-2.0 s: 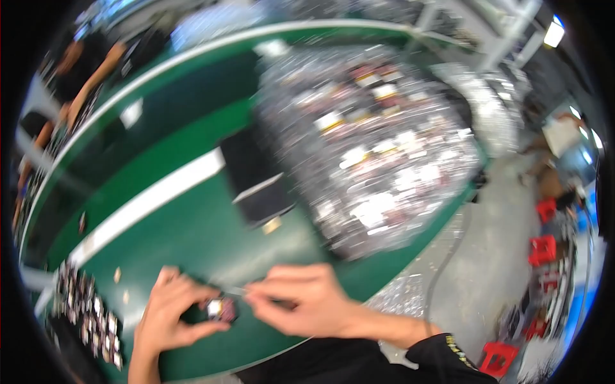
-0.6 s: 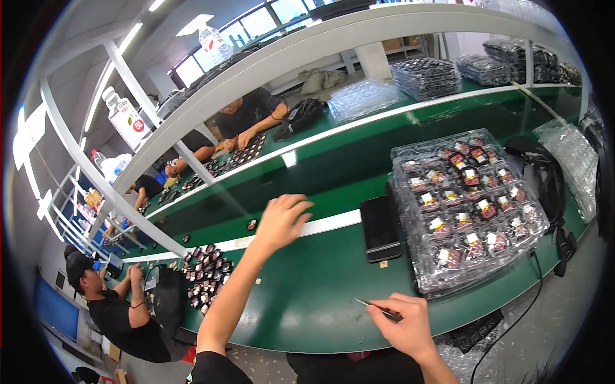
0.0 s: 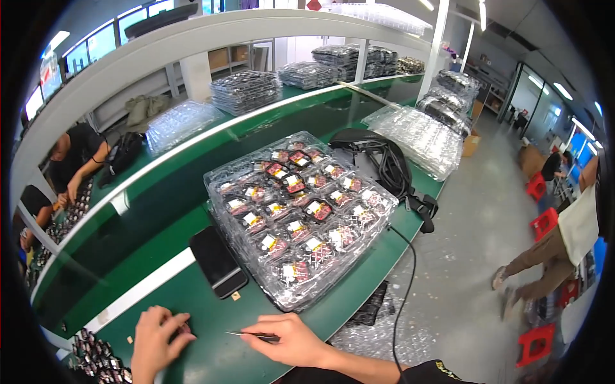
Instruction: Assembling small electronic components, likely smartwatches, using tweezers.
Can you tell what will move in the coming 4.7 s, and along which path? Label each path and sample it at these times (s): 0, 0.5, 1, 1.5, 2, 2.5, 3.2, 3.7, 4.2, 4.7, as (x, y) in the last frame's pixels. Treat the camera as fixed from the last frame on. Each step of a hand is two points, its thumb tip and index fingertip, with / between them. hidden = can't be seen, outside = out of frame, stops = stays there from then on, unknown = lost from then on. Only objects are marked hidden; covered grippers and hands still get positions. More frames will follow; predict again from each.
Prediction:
metal tweezers: (254, 335) (267, 329) (248, 338) (240, 336) (239, 340) (241, 341) (242, 343) (249, 332) (249, 324) (241, 331)
open smartwatch with red board: (183, 331) (214, 333) (227, 345) (224, 344) (223, 349) (223, 350) (222, 352) (220, 352) (286, 205) hidden
left hand: (192, 337)/(182, 318) (218, 349)/(208, 321) (228, 363)/(219, 334) (228, 364)/(216, 333) (224, 368)/(216, 339) (225, 368)/(217, 339) (224, 369)/(216, 343) (225, 365)/(216, 341) (288, 224)/(285, 194) (274, 172)/(280, 159)
right hand: (248, 338)/(242, 330) (261, 332)/(256, 325) (245, 338)/(237, 333) (247, 339)/(235, 329) (244, 340)/(234, 334) (245, 341)/(236, 336) (249, 345)/(237, 339) (243, 333)/(239, 326) (241, 324)/(238, 317) (233, 333)/(230, 328)

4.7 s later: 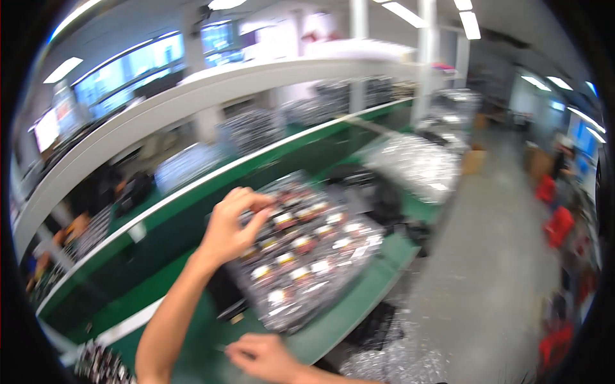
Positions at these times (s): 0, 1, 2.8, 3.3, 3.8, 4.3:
metal tweezers: (240, 352) (251, 347) (232, 363) (235, 366) (237, 368) (245, 359)
left hand: (266, 214)/(270, 202) (129, 313)/(123, 302) outside/(213, 361) stops
right hand: (233, 353)/(231, 349) (248, 348)/(243, 342) (239, 367)/(227, 358) (238, 367)/(230, 362) (240, 370)/(231, 364) (240, 360)/(234, 354)

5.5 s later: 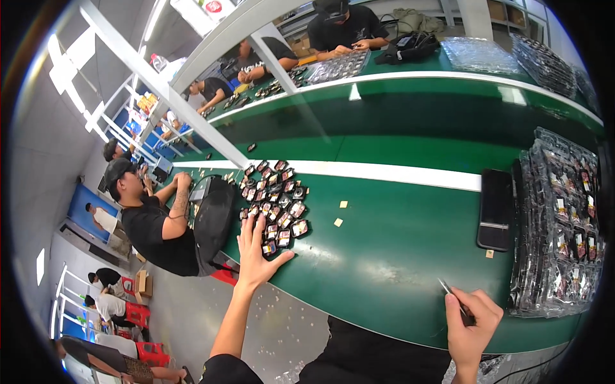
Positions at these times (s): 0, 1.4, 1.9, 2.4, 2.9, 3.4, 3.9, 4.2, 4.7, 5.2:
metal tweezers: (455, 300) (456, 300) (457, 300) (455, 303) (458, 309) (457, 309) (451, 319) (445, 316) (442, 312) (439, 314)
open smartwatch with blue patch: hidden (307, 279) (313, 279) (397, 302) (416, 304) (420, 296) (419, 309) (418, 307) stops
open smartwatch with red board: hidden hidden (324, 261) (388, 275) (414, 273) (411, 262) (408, 251) stops
bunch of open smartwatches: (279, 221) (315, 228) (311, 223) stops
left hand: (297, 254)/(264, 213) (336, 243)/(326, 211) (313, 289)/(300, 269) (385, 311)/(396, 285) (398, 314)/(420, 283) (401, 309)/(425, 284) (399, 325)/(423, 293) (399, 326)/(423, 291) (401, 326)/(421, 287) (395, 323)/(417, 289)
right hand: (451, 297)/(454, 290) (452, 296)/(455, 290) (452, 296)/(456, 289) (450, 298)/(455, 289) (452, 307)/(456, 296) (452, 308)/(456, 297) (447, 318)/(450, 309) (442, 318)/(445, 309) (441, 317)/(448, 305) (437, 318)/(444, 306)

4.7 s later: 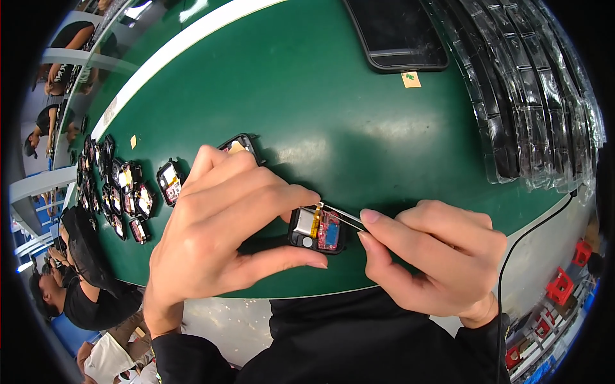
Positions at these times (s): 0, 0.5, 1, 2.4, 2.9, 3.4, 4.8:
metal tweezers: (370, 228) (365, 232) (364, 234) (377, 225) (397, 221) (393, 218) (392, 224)
open smartwatch with blue patch: (318, 229) (312, 234) (308, 237) (306, 228) (412, 144) hidden hidden
open smartwatch with red board: (237, 151) (237, 151) (237, 151) (237, 151) (237, 151) (237, 151) (280, 192)
left hand: (313, 275)/(301, 197) (299, 275)/(297, 202) (297, 280)/(296, 209) (301, 261)/(301, 204) (405, 206)/(432, 84) unknown
right hand: (373, 231)/(375, 216) (367, 236)/(367, 220) (369, 236)/(367, 222) (376, 227)/(377, 218) (378, 220)/(382, 200) (381, 217)/(381, 197) (382, 216)/(382, 199)

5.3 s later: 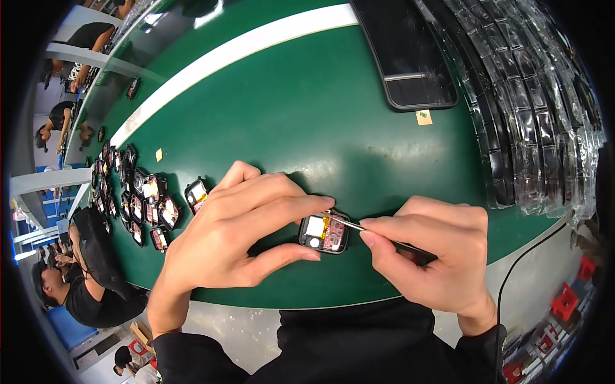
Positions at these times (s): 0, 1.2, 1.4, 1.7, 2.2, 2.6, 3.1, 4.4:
metal tweezers: (379, 236) (368, 238) (366, 238) (367, 240) (369, 241) (362, 246) (376, 215) (398, 221)
open smartwatch with red board: (324, 232) (317, 242) (315, 243) (317, 245) (316, 242) (313, 242) hidden outside
left hand: (312, 266)/(320, 203) (308, 278)/(309, 213) (306, 279)/(308, 213) (309, 282)/(309, 220) (306, 275)/(309, 220) (302, 269)/(308, 220) (294, 243)/(304, 211) outside
right hand: (373, 235)/(373, 226) (374, 238)/(366, 226) (373, 239)/(365, 229) (371, 241)/(361, 231) (368, 244)/(373, 240) (365, 248)/(369, 247) (362, 223)/(358, 204) (383, 222)/(385, 204)

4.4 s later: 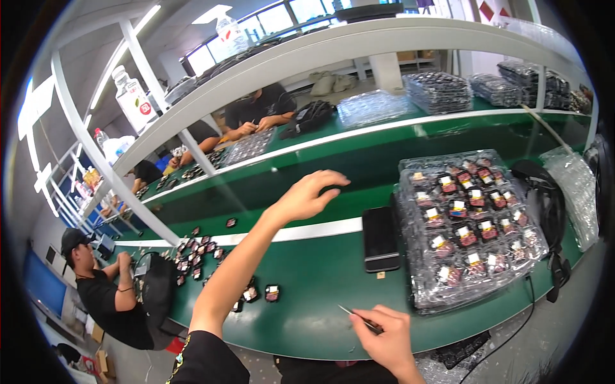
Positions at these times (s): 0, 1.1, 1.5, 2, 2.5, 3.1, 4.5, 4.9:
metal tweezers: (360, 319) (364, 317) (367, 320) (361, 319) (356, 322) (350, 317) (350, 322) (349, 323)
open smartwatch with red board: hidden (326, 297) (325, 300) (330, 306) (329, 319) (330, 318) (324, 320) (323, 321)
left hand: (336, 195)/(344, 183) (328, 310)/(328, 288) (318, 318)/(327, 285) (322, 321)/(332, 296) (318, 335)/(331, 306) (319, 335)/(327, 306) (315, 337)/(325, 312) (314, 338)/(324, 312)

